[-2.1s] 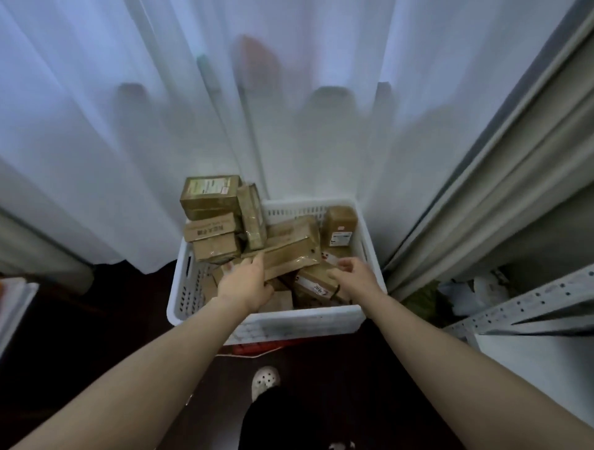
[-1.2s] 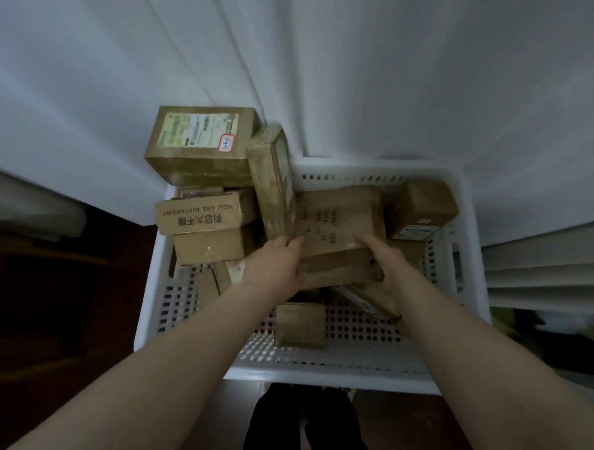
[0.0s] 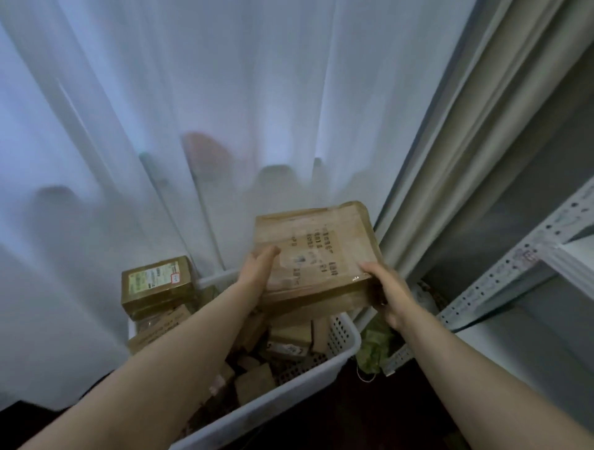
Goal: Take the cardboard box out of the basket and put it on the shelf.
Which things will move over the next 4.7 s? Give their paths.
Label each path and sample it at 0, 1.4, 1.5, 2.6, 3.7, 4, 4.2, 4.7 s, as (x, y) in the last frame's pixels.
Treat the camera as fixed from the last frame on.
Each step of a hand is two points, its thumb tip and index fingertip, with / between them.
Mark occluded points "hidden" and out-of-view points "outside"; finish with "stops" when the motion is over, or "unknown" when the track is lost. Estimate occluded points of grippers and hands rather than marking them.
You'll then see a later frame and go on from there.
large cardboard box with printed text: (316, 260) (431, 229) (429, 221) (539, 220) outside outside outside outside
left hand: (276, 244)/(267, 255) (368, 235)/(308, 177) (335, 193)/(285, 186) (408, 230)/(421, 210) outside outside outside outside
right hand: (358, 260)/(363, 261) (475, 253)/(462, 252) (484, 260)/(462, 244) (585, 286)/outside outside outside outside outside

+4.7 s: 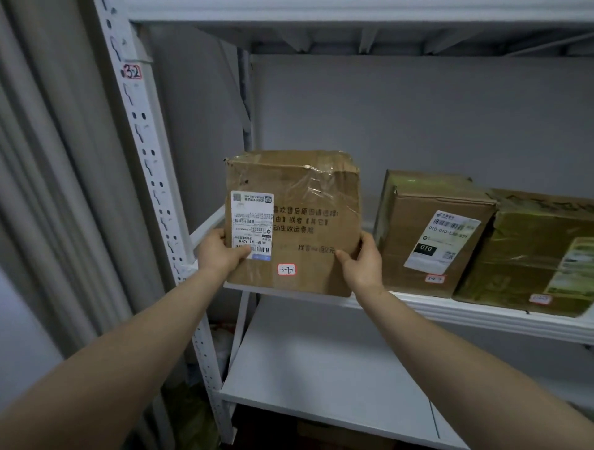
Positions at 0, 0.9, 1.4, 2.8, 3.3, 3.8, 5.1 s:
large cardboard box with printed text: (292, 225) (305, 222) (313, 217) (333, 218) (334, 219) (330, 225) (330, 225)
left hand: (250, 248)/(236, 236) (265, 261)/(255, 246) (274, 253)/(267, 239) (287, 253)/(282, 237) (283, 261)/(276, 238) (168, 349)/(164, 329) unknown
right hand: (339, 247)/(352, 231) (313, 301)/(304, 271) (313, 300)/(310, 276) (316, 292)/(318, 271) (313, 292)/(320, 271) (209, 356)/(212, 332) outside

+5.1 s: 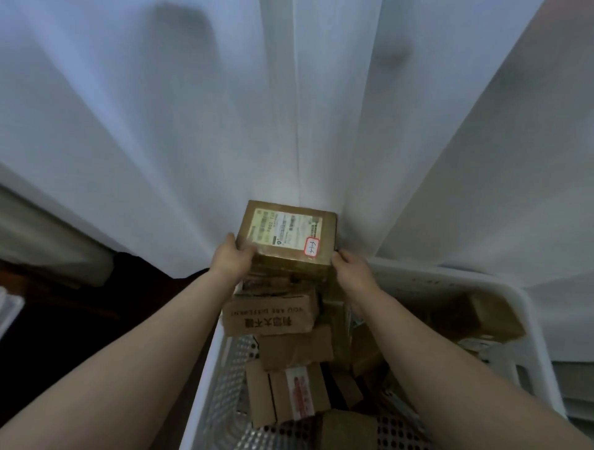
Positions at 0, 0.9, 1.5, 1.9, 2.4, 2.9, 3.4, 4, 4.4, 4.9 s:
small cardboard box with yellow-green label: (287, 238) outside hidden hidden hidden hidden hidden hidden hidden hidden
left hand: (251, 243)/(242, 240) outside unknown
right hand: (334, 252)/(327, 250) outside unknown

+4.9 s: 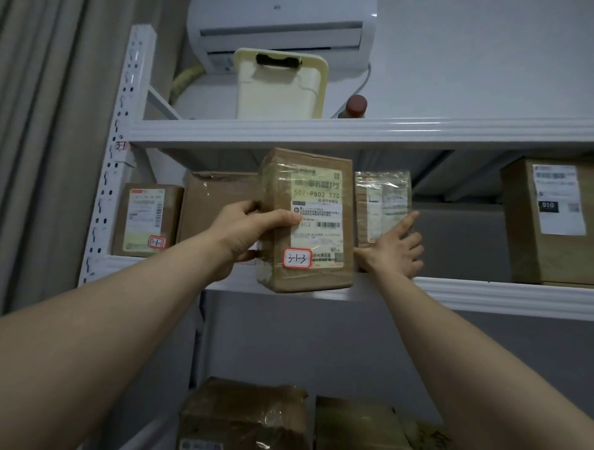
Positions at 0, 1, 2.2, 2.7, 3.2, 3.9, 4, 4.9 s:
small cardboard box with yellow-green label: (307, 221) (365, 211) (343, 222) (343, 223) (345, 224) hidden hidden hidden
narrow box wrapped in shiny tape: (383, 215) (427, 224) (427, 224) (427, 224) (427, 224) hidden hidden hidden
left hand: (301, 218)/(291, 210) (353, 203)/(344, 198) (338, 272)/(338, 247) (340, 280)/(337, 257) (312, 284)/(311, 261) unknown
right hand: (348, 246)/(422, 212) (372, 233)/(393, 207) (363, 255)/(365, 241) (364, 256)/(375, 247) (330, 273)/(326, 246) unknown

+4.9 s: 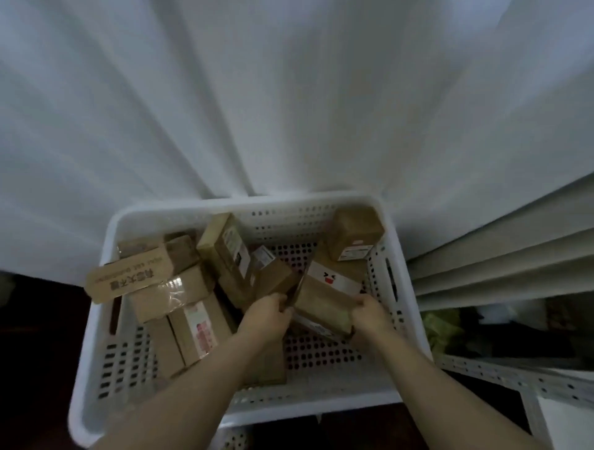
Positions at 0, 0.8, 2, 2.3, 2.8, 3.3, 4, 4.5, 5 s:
cardboard box with white and red tape: (328, 295) (328, 307) hidden hidden hidden hidden hidden hidden hidden
left hand: (294, 304)/(286, 295) (304, 261)/(309, 279) unknown
right hand: (353, 312)/(351, 303) (351, 295)/(363, 282) unknown

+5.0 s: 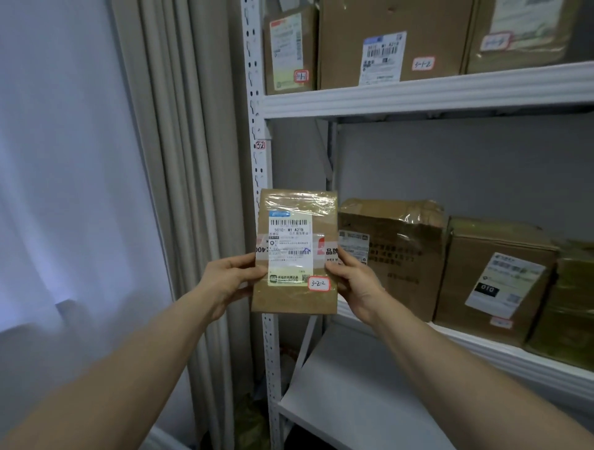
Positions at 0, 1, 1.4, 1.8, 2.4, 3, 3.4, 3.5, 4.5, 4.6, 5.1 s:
cardboard box with white and red tape: (296, 251) (306, 300) (320, 353) (341, 385) (393, 384) (382, 417) (375, 406) (371, 398) (307, 292) (309, 286) (306, 279)
left hand: (268, 271)/(265, 255) (276, 304)/(272, 302) (293, 354)/(294, 348) (311, 382)/(311, 378) (361, 380)/(357, 376) (345, 349)/(351, 393) (363, 359)/(349, 375) (353, 357)/(351, 366) (299, 283)/(293, 280) (300, 279)/(294, 276) (300, 271)/(291, 268)
right hand: (323, 269)/(327, 247) (334, 315)/(337, 294) (346, 373)/(346, 351) (380, 413)/(373, 397) (433, 390)/(439, 392) (409, 427)/(423, 413) (404, 412)/(408, 396) (400, 405)/(402, 393) (408, 265)/(415, 236) (413, 255)/(424, 216) (409, 241)/(422, 191)

